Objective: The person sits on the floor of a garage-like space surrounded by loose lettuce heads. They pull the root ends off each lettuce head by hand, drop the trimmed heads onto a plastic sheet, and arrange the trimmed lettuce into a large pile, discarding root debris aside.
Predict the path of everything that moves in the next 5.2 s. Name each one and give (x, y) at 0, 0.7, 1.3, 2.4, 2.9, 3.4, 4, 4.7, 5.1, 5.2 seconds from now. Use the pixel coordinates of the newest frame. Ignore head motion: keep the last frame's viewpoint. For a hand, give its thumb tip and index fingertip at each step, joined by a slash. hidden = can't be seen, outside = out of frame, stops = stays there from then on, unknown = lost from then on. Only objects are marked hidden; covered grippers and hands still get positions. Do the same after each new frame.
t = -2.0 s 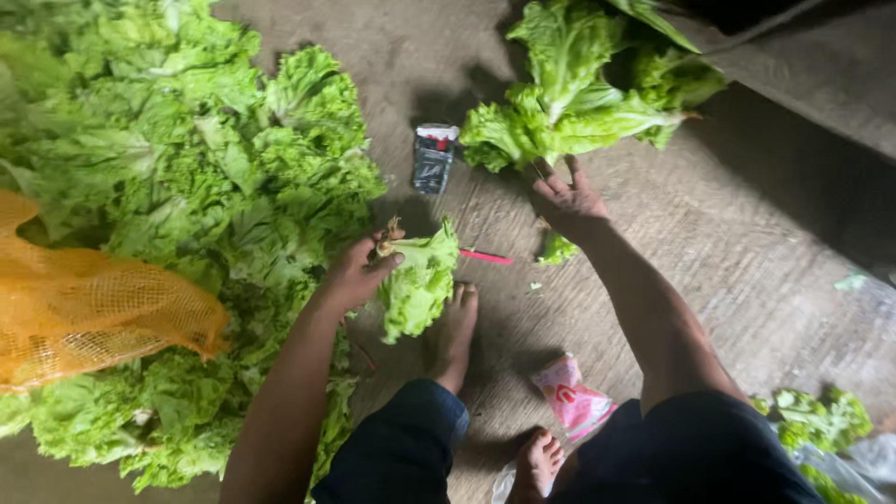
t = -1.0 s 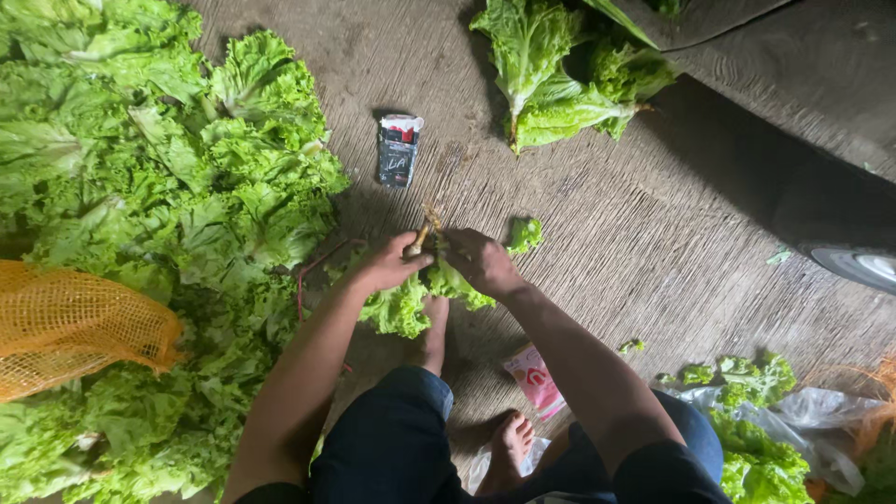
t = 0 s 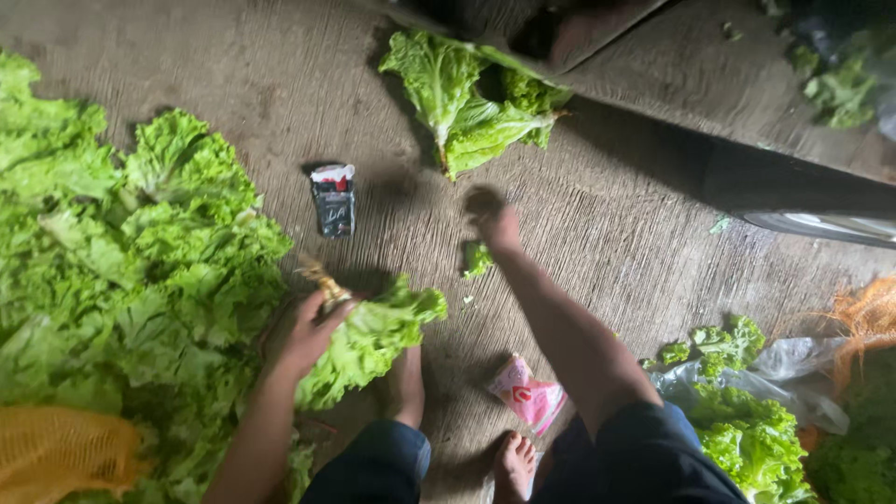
bunch of lettuce with roots: (361, 336) (343, 314) (340, 322) (332, 327) (323, 323) (338, 320) (350, 321) (356, 324) stops
green lettuce head with pale stem: (497, 133) (543, 188) (482, 302) (472, 309) stops
green lettuce head with long root: (435, 84) (435, 84) (435, 84) (501, 227) (511, 224) stops
frilly green lettuce head: (532, 95) (532, 95) (532, 95) (532, 95) (502, 100) (359, 293) (361, 281) (392, 265) (397, 270) (404, 270)
left hand: (353, 302)/(348, 292) (329, 273)/(322, 265) (332, 278)/(326, 271) (327, 288)/(323, 279) (321, 283)/(320, 273) (347, 273)/(343, 254) (362, 283)/(343, 272) (367, 290)/(346, 271) (358, 281)/(343, 274) (354, 280)/(348, 271)
right hand: (466, 206)/(458, 182) (549, 158)/(574, 133) (446, 276)/(441, 239) (536, 152)/(528, 151) (541, 57)/(554, 53) (416, 284)/(378, 263) (398, 289)/(360, 268) (391, 301)/(356, 272) (384, 302)/(349, 266) (383, 302)/(348, 265)

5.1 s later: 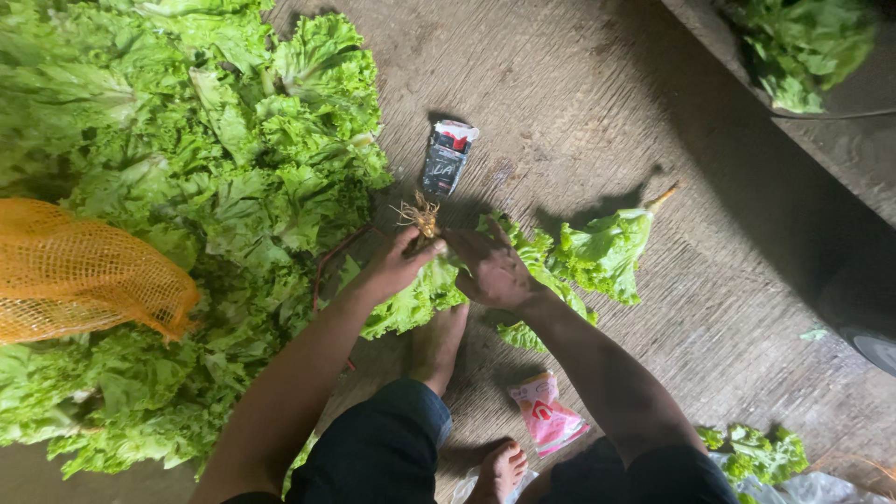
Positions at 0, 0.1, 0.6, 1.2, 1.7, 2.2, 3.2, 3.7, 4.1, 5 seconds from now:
bunch of lettuce with roots: (426, 283) (428, 280) (389, 211) (362, 226) (407, 245) (413, 246) (427, 265) (434, 265) (432, 270) (446, 287)
green lettuce head with pale stem: (532, 328) (532, 328) (532, 328) (538, 310) (538, 305) (438, 267) hidden hidden hidden hidden
left hand: (441, 244)/(424, 232) (438, 242)/(432, 231) (353, 198)/(356, 192) (318, 184)/(311, 176) (389, 208)/(386, 205) (408, 217)/(410, 215) (423, 245)/(388, 220) (430, 233)/(407, 236) (439, 248)/(397, 221) (441, 254)/(425, 238)
right hand: (458, 274)/(441, 228) (457, 274)/(441, 227) (623, 249)/(650, 218) (531, 285)/(549, 264) (486, 278)/(502, 249) (415, 269)/(426, 246) (428, 266)/(424, 231) (431, 270)/(434, 236) (429, 270)/(429, 233) (438, 270)/(432, 243)

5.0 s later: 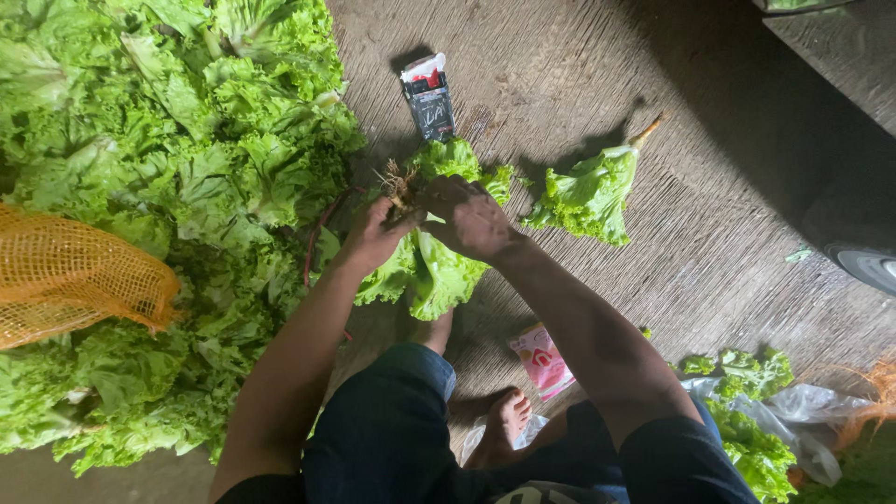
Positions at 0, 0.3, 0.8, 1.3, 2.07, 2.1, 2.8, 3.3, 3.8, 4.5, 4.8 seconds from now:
bunch of lettuce with roots: (434, 245) (430, 245) (370, 120) (659, 259) (712, 215) (721, 206) (484, 170) (416, 240) (394, 223) (395, 231) (388, 231)
pink plastic packet: (540, 361) (540, 361) (540, 361) (540, 361) (540, 361) (540, 361) (595, 338) (586, 327) (581, 310) (601, 324) (597, 328)
left hand: (425, 211)/(407, 198) (428, 216)/(412, 208) (396, 185)/(385, 139) (667, 216)/(673, 170) (714, 226)/(721, 166) (725, 218)/(729, 146) (472, 98)/(437, 14) (407, 211)/(402, 191) (372, 199)/(361, 178) (363, 206)/(352, 184) (358, 207)/(348, 185)
right hand: (423, 229)/(414, 201) (441, 220)/(425, 192) (635, 295)/(643, 280) (627, 336)/(643, 319) (580, 378)/(584, 372) (572, 375)/(575, 369) (619, 329)/(619, 338) (604, 328)/(606, 316) (603, 307)/(598, 298) (622, 322)/(636, 315) (614, 316)/(623, 319)

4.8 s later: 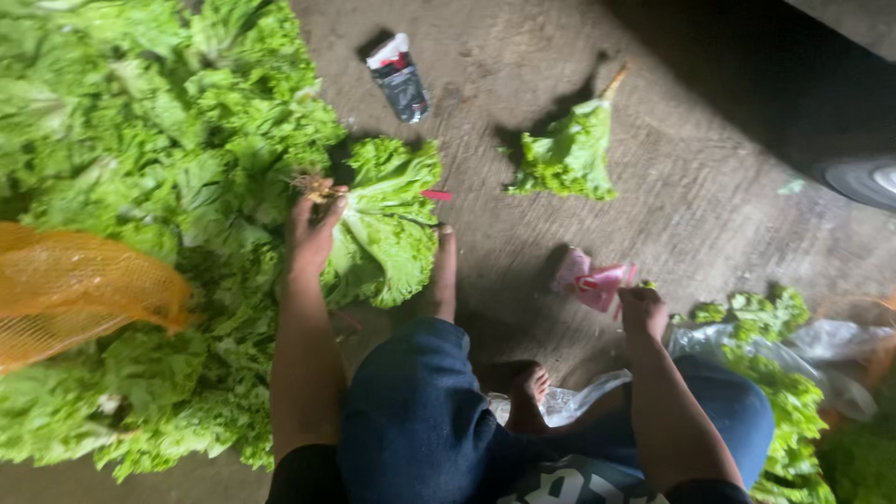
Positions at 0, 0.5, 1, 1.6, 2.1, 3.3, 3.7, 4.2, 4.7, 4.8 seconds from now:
bunch of lettuce with roots: (378, 217) (377, 222) (421, 217) (439, 226) (429, 219) (418, 224) (411, 231) (403, 230) stops
pink plastic packet: (595, 283) (597, 275) (589, 277) (576, 274) (546, 260) (521, 264) stops
left hand: (345, 196)/(334, 177) (342, 205)/(334, 185) (384, 219)/(376, 183) (412, 228)/(408, 195) (422, 221)/(419, 201) (457, 244)/(440, 212) (464, 244)/(449, 213) (467, 232)/(434, 167) (475, 233)/(433, 160) (473, 231)/(432, 160)
right hand: (611, 271)/(622, 274) (625, 272)/(626, 272) (613, 281)/(609, 271) (591, 275)/(584, 265) (563, 263)/(559, 259) (481, 193)/(468, 187) (470, 204)/(441, 179) (446, 237)/(430, 188) (443, 236)/(446, 201) (446, 236)/(450, 200)

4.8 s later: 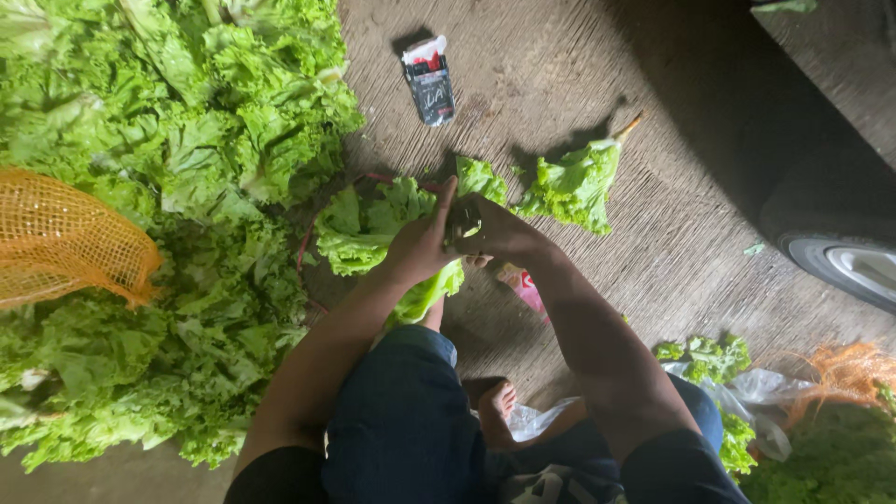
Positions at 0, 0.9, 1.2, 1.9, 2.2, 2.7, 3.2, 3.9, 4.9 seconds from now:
bunch of lettuce with roots: (406, 235) (409, 242) (406, 239) (422, 233) (412, 237) (426, 232) (406, 237) (517, 183) (851, 468)
left hand: (477, 246)/(451, 169) (464, 246)/(432, 181) (473, 248)/(435, 176) (458, 242)/(426, 177) (471, 251)/(436, 178) (461, 237)/(424, 174) (472, 253)/(441, 181) (499, 185)/(511, 159) outside
right hand: (453, 246)/(458, 210) (467, 226)/(464, 185) (448, 247)/(445, 196) (517, 220)/(508, 203) (450, 246)/(445, 195) (501, 261)/(499, 280) (449, 235)/(446, 196) (627, 359)/(649, 336) outside

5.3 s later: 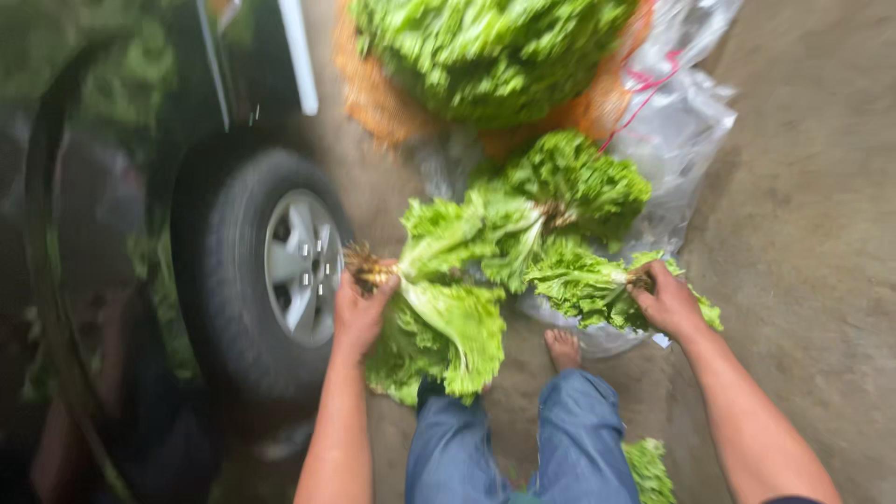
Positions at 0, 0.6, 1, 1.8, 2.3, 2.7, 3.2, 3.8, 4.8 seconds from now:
bunch of lettuce with roots: (437, 291) (439, 290) (435, 272) (445, 260) (437, 281) (444, 293) (441, 288) (456, 286) (449, 197)
leafy green lettuce bundle: (609, 288) (510, 248) (514, 277) hidden hidden hidden hidden hidden hidden
left hand: (396, 280)/(375, 257) (461, 287)/(465, 241) (455, 293)/(459, 249) (443, 291)/(452, 245) (447, 285)/(451, 238) (438, 284)/(435, 240) (446, 276)/(435, 254) (439, 286)/(440, 260) (445, 263)/(455, 226)
right hand: (620, 288)/(631, 272) (480, 290)/(464, 235) (494, 294)/(473, 271) (476, 290)/(464, 259) (460, 281)/(463, 258) (453, 290)/(461, 273) (451, 286)/(459, 272) (457, 282)/(451, 263) (503, 250)/(505, 223)

